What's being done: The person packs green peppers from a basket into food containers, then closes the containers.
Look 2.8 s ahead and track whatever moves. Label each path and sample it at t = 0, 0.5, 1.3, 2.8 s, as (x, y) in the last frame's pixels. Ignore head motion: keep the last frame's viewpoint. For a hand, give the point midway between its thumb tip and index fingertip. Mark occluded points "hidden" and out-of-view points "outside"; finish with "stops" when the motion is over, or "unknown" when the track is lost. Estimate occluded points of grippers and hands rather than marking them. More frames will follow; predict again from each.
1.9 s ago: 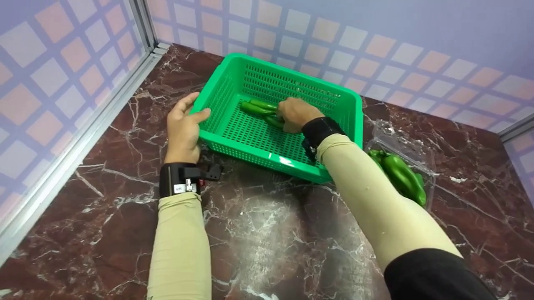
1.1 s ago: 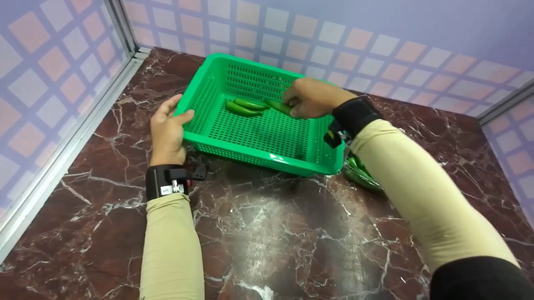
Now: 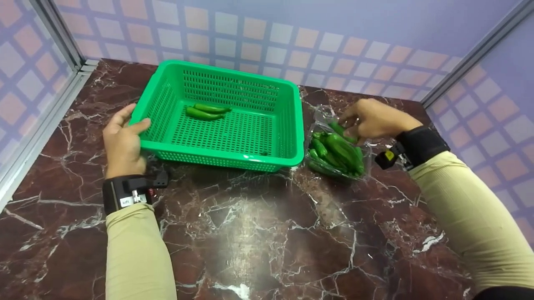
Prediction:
green pepper: (340, 131) (330, 141) (327, 140) hidden
right hand: (340, 130) (320, 139) (313, 144) (256, 95)

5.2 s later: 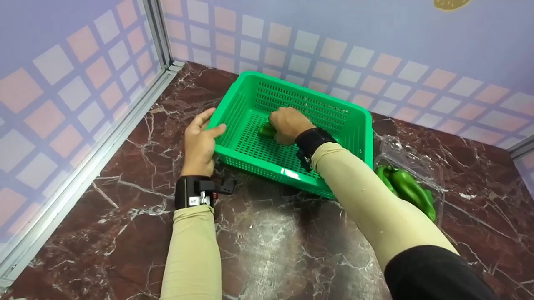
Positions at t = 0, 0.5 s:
pair of green peppers: (269, 131) (271, 117)

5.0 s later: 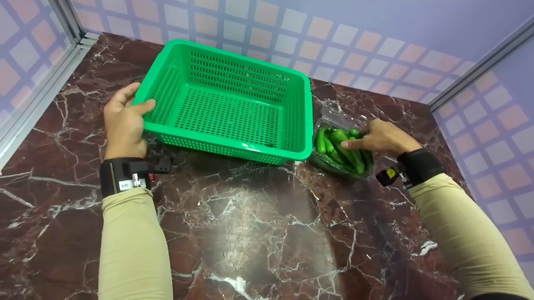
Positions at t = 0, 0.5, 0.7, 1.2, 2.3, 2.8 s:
green pepper: hidden hidden hidden (237, 134) (233, 126) (250, 119)
right hand: (344, 144) (318, 96) (263, 105) (240, 140) (234, 134) (237, 109)

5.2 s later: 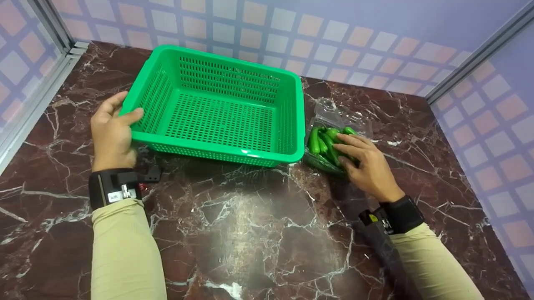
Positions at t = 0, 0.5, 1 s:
right hand: (333, 148) (341, 144) (384, 123)

